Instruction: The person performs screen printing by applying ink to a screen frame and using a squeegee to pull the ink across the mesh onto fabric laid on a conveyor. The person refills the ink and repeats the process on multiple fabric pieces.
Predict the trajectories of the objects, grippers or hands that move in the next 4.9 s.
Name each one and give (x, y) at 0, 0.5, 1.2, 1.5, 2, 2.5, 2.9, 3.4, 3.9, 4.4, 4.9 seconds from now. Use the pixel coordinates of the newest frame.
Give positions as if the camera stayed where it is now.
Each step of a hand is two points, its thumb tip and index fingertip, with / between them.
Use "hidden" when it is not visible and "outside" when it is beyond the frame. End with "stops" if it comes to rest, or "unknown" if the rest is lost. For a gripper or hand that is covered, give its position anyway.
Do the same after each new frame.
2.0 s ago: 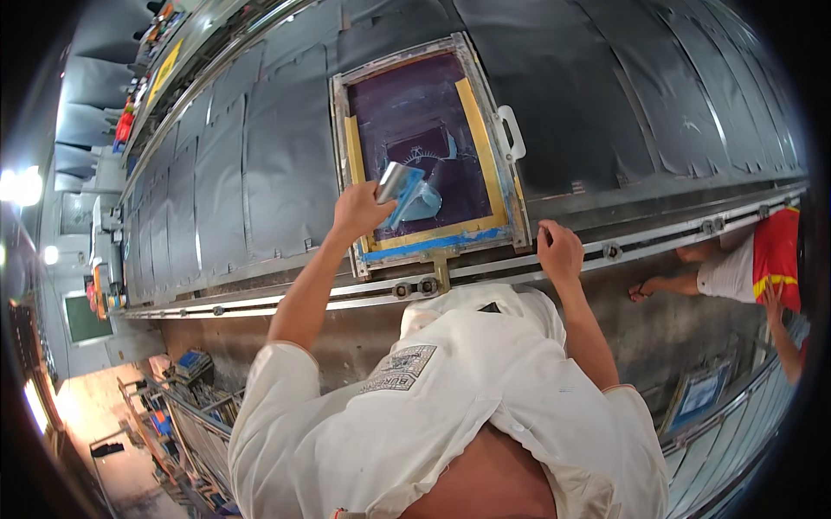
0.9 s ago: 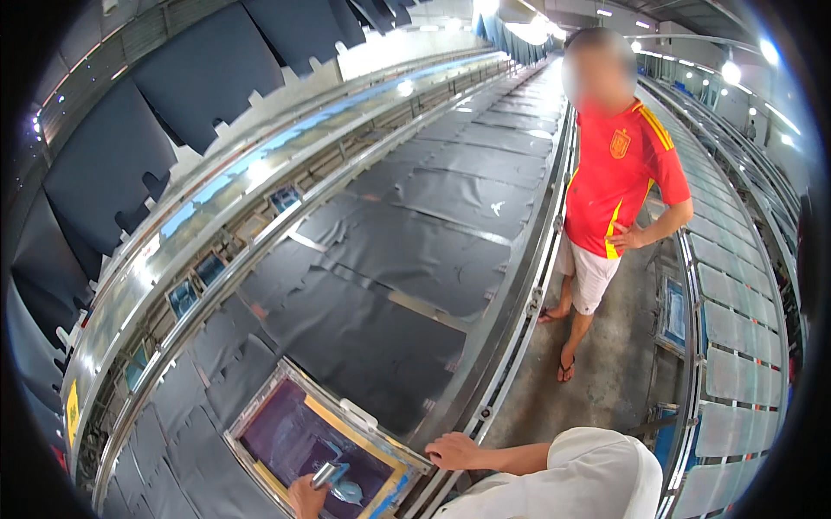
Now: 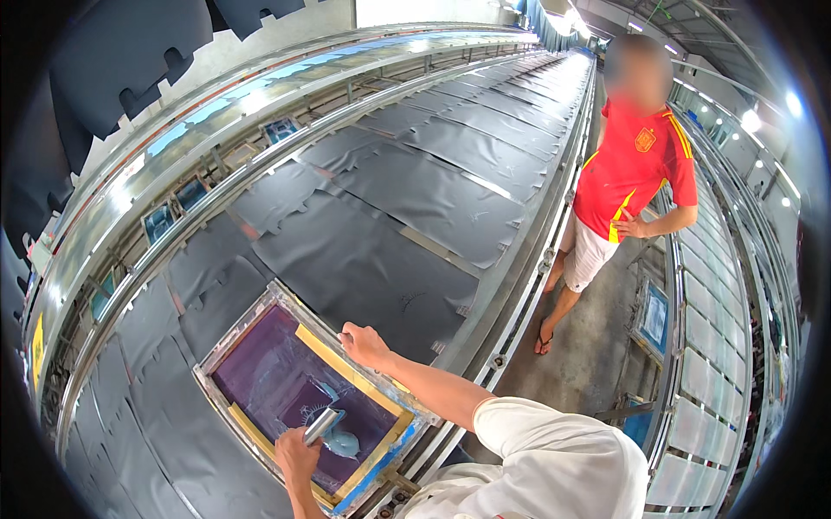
screen printing frame with purple mesh: (306, 396) (307, 397) (307, 399) (301, 404) (301, 404) (301, 404) (301, 404) (308, 404) (302, 401) (228, 467) (242, 481)
metal-handled squeegee: (321, 427) (322, 429) (336, 430) (311, 409) (336, 432) (342, 437) (308, 403) (335, 429) (318, 422) (267, 518) outside
left hand: (320, 441)/(308, 437) (320, 443)/(309, 441) (327, 444)/(323, 435) (308, 421)/(300, 417) (328, 445)/(325, 441) (337, 449)/(331, 445) (306, 420)/(299, 419) (324, 443)/(323, 433) (316, 442)/(307, 424) outside/(256, 517) outside
right hand: (342, 334)/(347, 337) (340, 336)/(346, 337) (353, 332)/(357, 332) (305, 380)/(312, 369) (350, 425)/(344, 417) (356, 432)/(350, 424) (323, 402)/(317, 395) (355, 331)/(357, 323) (345, 330)/(349, 329) (263, 423)/(266, 422) (265, 417)/(269, 413)

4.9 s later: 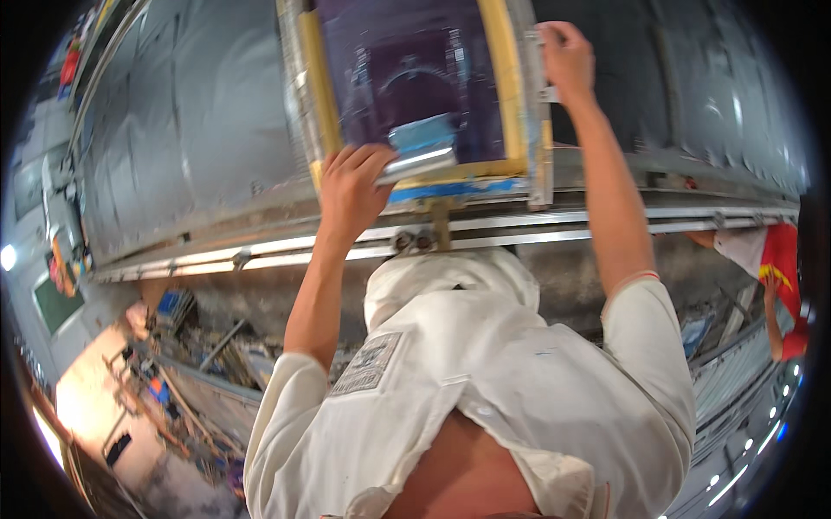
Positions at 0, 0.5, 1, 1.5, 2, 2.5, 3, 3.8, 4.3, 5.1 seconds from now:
screen printing frame with purple mesh: (413, 71) (424, 80) (403, 82) (403, 82) (403, 82) (409, 64) (412, 55) (412, 55) (428, 61) (414, 71)
metal-handled squeegee: (413, 158) (404, 151) (421, 140) (421, 129) (427, 130) (420, 121) (404, 121) (403, 126) (449, 142) (428, 198)
bolt-shaped metal rail stop: (423, 241) (423, 241) (423, 241) (423, 241) (423, 241) (423, 241) (435, 236) (607, 226) hidden hidden
left hand: (387, 176)/(394, 157) (389, 164)/(387, 149) (406, 160)/(403, 143) (408, 148)/(401, 132) (411, 148)/(404, 132) (403, 136)/(394, 124) (392, 139)/(384, 126) (394, 143)/(389, 127) (424, 157)/(420, 143) (403, 212)/(416, 192)
right hand: (541, 29)/(540, 29) (538, 21)/(540, 20) (495, 114)/(497, 107) (432, 253)/(445, 233) (469, 214)/(480, 219) (431, 211)/(441, 211) (432, 248)/(437, 228) (549, 75)/(558, 68) (559, 39)/(561, 43) (540, 36)/(545, 44)

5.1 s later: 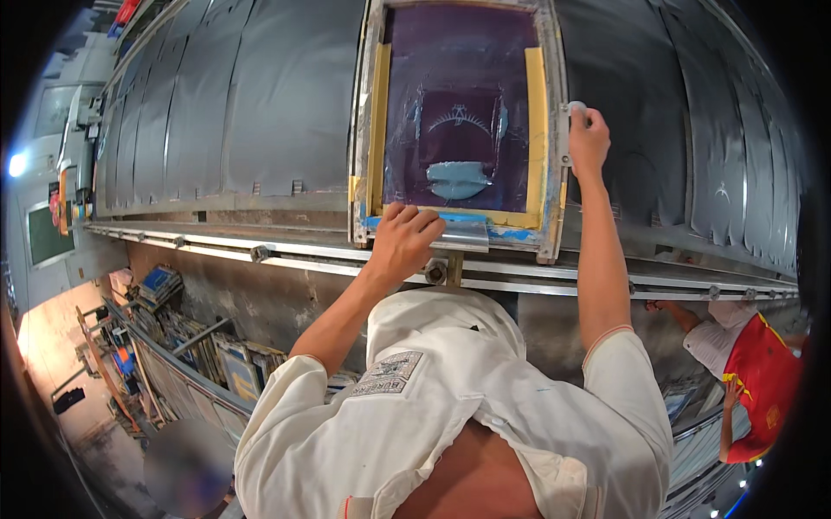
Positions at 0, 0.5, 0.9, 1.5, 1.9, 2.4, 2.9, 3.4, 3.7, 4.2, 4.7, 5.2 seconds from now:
screen printing frame with purple mesh: (458, 117) (458, 116) (461, 112) (461, 112) (461, 112) (461, 112) (463, 115) (300, 106) (296, 116) (288, 118) stops
metal-handled squeegee: (449, 234) (466, 118) (468, 80) (468, 159) (470, 84) (468, 128) (454, 187) (281, 163) (282, 167) (292, 126) (293, 136) (296, 121)
left hand: (424, 241)/(441, 225) (442, 125)/(452, 114) (451, 94)/(453, 81) (445, 158)/(454, 143) (457, 91)/(453, 80) (449, 137)/(451, 122) (426, 199)/(438, 178) (274, 172)/(273, 159) (273, 174)/(272, 163) (281, 138)/(279, 129) (281, 145)/(280, 139) (287, 134)/(284, 124)
right hand: (575, 108)/(577, 116) (573, 114)/(580, 119) (490, 95)/(494, 83) (490, 157)/(490, 147) (489, 94)/(489, 85) (536, 113)/(550, 98) (581, 89)/(582, 94) (382, 79)/(389, 81) (380, 87)/(387, 88) (307, 134)/(308, 126) (307, 142)/(305, 136) (306, 129)/(307, 123)

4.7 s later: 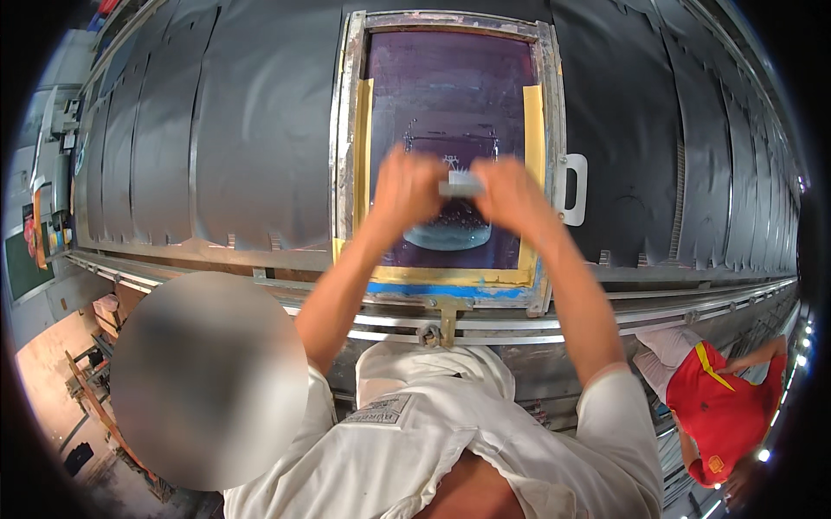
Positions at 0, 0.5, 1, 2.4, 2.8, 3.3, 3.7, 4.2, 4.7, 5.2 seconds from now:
screen printing frame with purple mesh: (448, 156) (448, 156) (448, 156) (269, 161) (283, 160) (272, 168) (272, 168) (272, 168) (272, 168) (292, 162)
metal-handled squeegee: (458, 184) (462, 164) (461, 131) (267, 226) (271, 225) (272, 162) (273, 138) (275, 137) (272, 223) (265, 156)
left hand: (436, 192)/(440, 185) (443, 178)/(443, 164) (445, 141)/(443, 131) (254, 235)/(256, 219) (260, 231)/(258, 220) (260, 177)/(262, 164) (263, 161)/(263, 149) (267, 149)/(265, 133) (264, 228)/(262, 218) (258, 175)/(258, 157)
right hand: (480, 196)/(480, 188) (481, 179)/(482, 171) (479, 143)/(482, 136) (358, 136)/(370, 131) (371, 137)/(377, 134) (289, 177)/(291, 165) (286, 155)/(289, 145) (284, 146)/(290, 138) (276, 227)/(278, 209) (376, 140)/(381, 140)

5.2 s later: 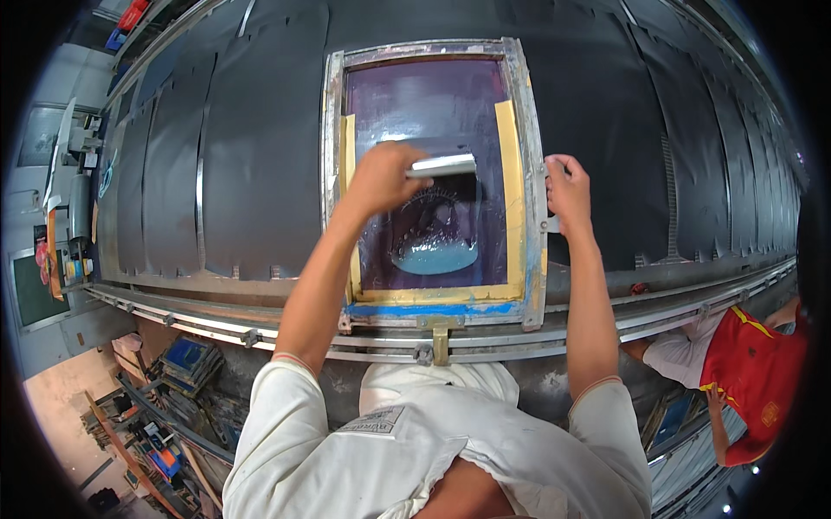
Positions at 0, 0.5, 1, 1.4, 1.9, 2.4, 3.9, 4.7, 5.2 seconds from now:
screen printing frame with purple mesh: (432, 182) (317, 181) (291, 190) (264, 196) (264, 196) (264, 196) (235, 191) (205, 210) (176, 217)
metal-handled squeegee: (436, 167) (305, 257) (265, 280) (255, 176) (259, 169) (264, 166) (224, 251) (185, 263) (178, 215)
left hand: (422, 189)/(428, 168) (290, 272)/(292, 253) (252, 282)/(256, 270) (248, 187)/(250, 175) (254, 185)/(254, 174) (256, 180)/(257, 169) (221, 257)/(216, 250) (181, 267)/(180, 260) (174, 227)/(173, 221)
right hand: (550, 162)/(546, 163) (411, 153)/(412, 148) (369, 154)/(374, 153) (262, 184)/(271, 167) (269, 183)/(272, 174) (276, 176)/(281, 168) (291, 140)/(301, 147) (241, 183)/(247, 183) (186, 225)/(187, 218)

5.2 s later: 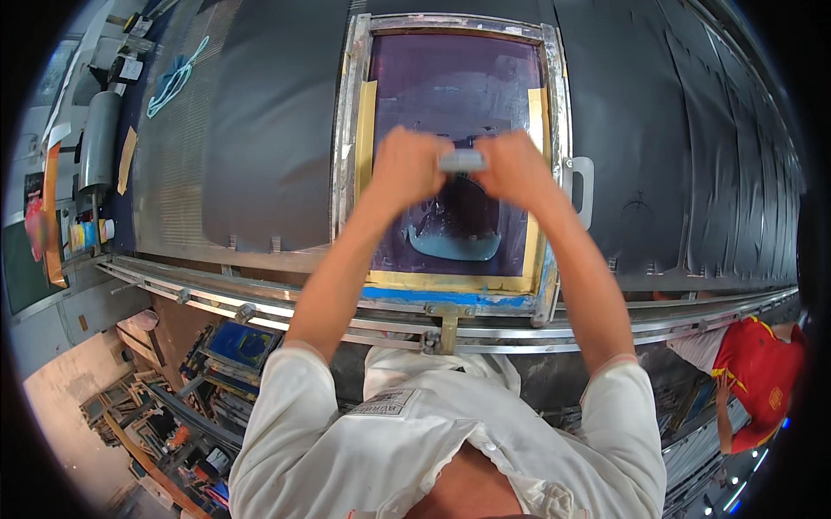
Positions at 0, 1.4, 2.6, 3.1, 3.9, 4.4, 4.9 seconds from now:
screen printing frame with purple mesh: (452, 162) (452, 162) (346, 149) (268, 160) (276, 166) stops
metal-handled squeegee: (460, 161) (463, 126) (352, 250) (265, 222) (269, 212) stops
left hand: (442, 179)/(446, 169) (448, 146)/(447, 136) (327, 268)/(337, 246) (258, 232)/(255, 219) stops
right hand: (477, 182)/(484, 171) (475, 150)/(483, 139) (472, 135)/(474, 133) (346, 132)/(361, 126) (359, 159)/(383, 134) (432, 259)/(442, 253) (393, 278)/(402, 276)

